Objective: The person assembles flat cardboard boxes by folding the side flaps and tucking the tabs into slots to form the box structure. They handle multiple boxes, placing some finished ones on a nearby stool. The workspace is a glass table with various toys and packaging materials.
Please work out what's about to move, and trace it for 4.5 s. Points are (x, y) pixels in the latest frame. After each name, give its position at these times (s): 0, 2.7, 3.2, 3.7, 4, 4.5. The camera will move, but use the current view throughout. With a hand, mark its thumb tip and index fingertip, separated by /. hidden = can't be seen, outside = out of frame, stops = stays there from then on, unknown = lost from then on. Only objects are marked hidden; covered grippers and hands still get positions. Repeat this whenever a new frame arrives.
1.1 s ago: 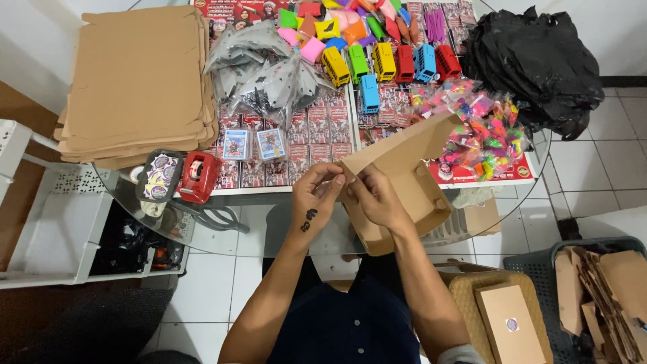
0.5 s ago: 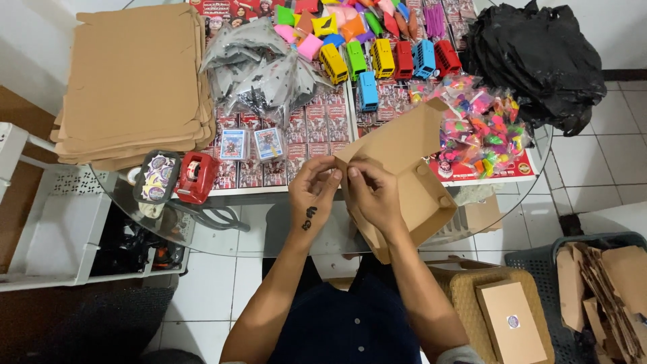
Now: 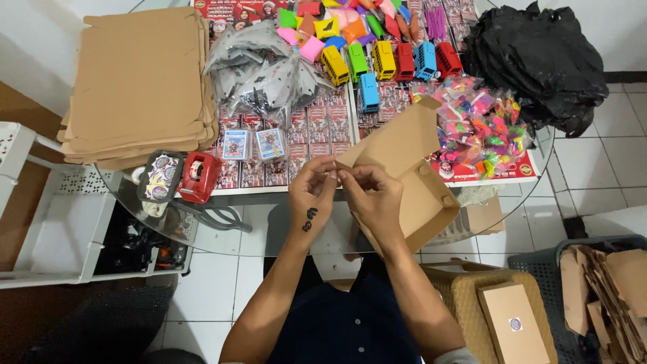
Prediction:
brown cardboard box with hinged lid: (403, 177) (395, 177) (392, 176) (399, 176) (387, 172) (375, 178)
left hand: (335, 172)/(335, 157) (361, 123)/(364, 108) (359, 123)/(362, 108) (370, 116)/(372, 105) (350, 114)/(355, 104) (332, 123)/(340, 109)

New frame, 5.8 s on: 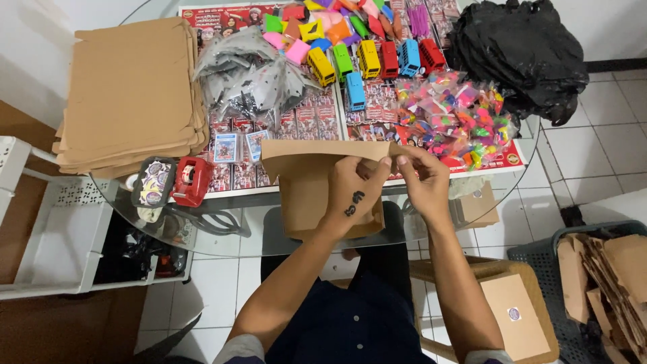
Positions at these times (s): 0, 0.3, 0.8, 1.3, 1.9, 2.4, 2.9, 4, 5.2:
left hand: (385, 159)/(382, 168) (388, 162)/(384, 161) (384, 166)/(381, 168) (388, 169)/(385, 170) (380, 163)/(382, 161) (375, 160)/(380, 154) (379, 162)/(383, 162) (375, 156)/(374, 164) (346, 188)/(355, 182)
right hand: (397, 156)/(393, 148) (396, 158)/(391, 154) (390, 161)/(388, 159) (388, 164)/(385, 162) (384, 167)/(383, 164) (387, 164)/(386, 165) (388, 162)/(388, 165) (382, 166)/(380, 159) (395, 155)/(395, 159)

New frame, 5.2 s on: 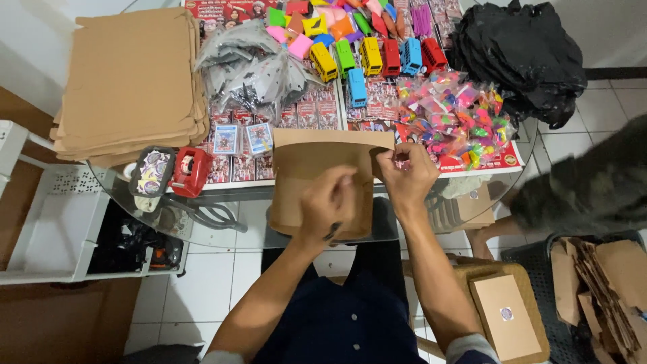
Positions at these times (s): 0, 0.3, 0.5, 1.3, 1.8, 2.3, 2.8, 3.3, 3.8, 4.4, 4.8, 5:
brown cardboard box with hinged lid: (325, 181) (330, 181) (330, 180) (338, 188) (339, 187) (339, 185) (339, 184) (343, 177) (339, 163) (343, 167) (342, 167) (343, 160)
left hand: (345, 181)/(354, 175) (290, 158)/(261, 137) (291, 153)/(279, 127) (286, 159)/(294, 149) (285, 162)/(293, 153) (286, 152)/(292, 145) (285, 152)/(283, 139) (293, 141)/(290, 120) (292, 134)/(261, 105) (309, 186)/(295, 181) (299, 173)/(297, 194) (297, 166)/(297, 188)
right hand: (394, 151)/(394, 154) (391, 146)/(392, 151) (389, 144)/(391, 149) (397, 139)/(403, 143) (398, 137)/(404, 142) (400, 133)/(403, 135) (396, 131)/(392, 133) (408, 131)/(404, 141) (384, 172)/(409, 150) (384, 182)/(388, 184) (389, 173)/(390, 188) (392, 165)/(391, 181)

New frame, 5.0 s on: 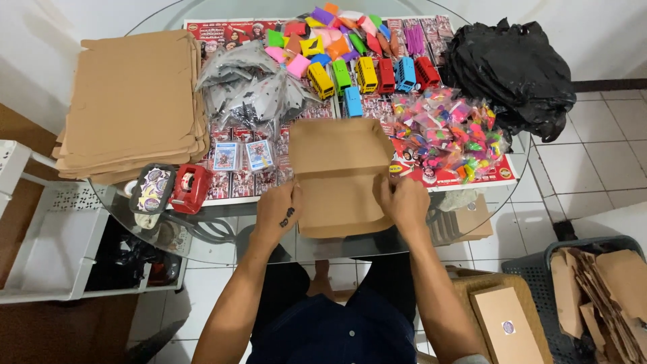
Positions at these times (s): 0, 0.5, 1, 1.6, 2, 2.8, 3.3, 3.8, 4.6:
brown cardboard box with hinged lid: (341, 176) (344, 171) (344, 174) (335, 187) stops
left hand: (296, 182)/(296, 204) (304, 209)/(296, 224) (298, 223)/(294, 241) (298, 186)/(290, 189) (296, 190)/(295, 195) (292, 195)/(290, 183) (286, 189)/(289, 182) (288, 190)/(292, 187) (287, 189)/(289, 180)
right hand: (389, 181)/(388, 197) (384, 203)/(392, 197) (390, 214)/(388, 201) (390, 217)/(388, 203) (389, 217)/(387, 207) (390, 216)/(385, 208) (390, 215)/(384, 209) (389, 213)/(383, 209) (394, 209)/(386, 209)

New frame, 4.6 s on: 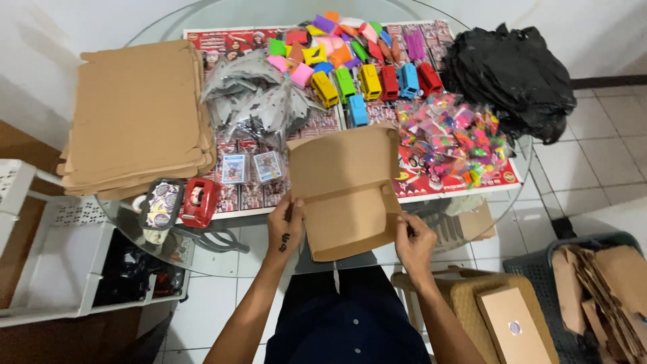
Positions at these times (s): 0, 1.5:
left hand: (297, 199)/(299, 190) (309, 211)/(300, 191)

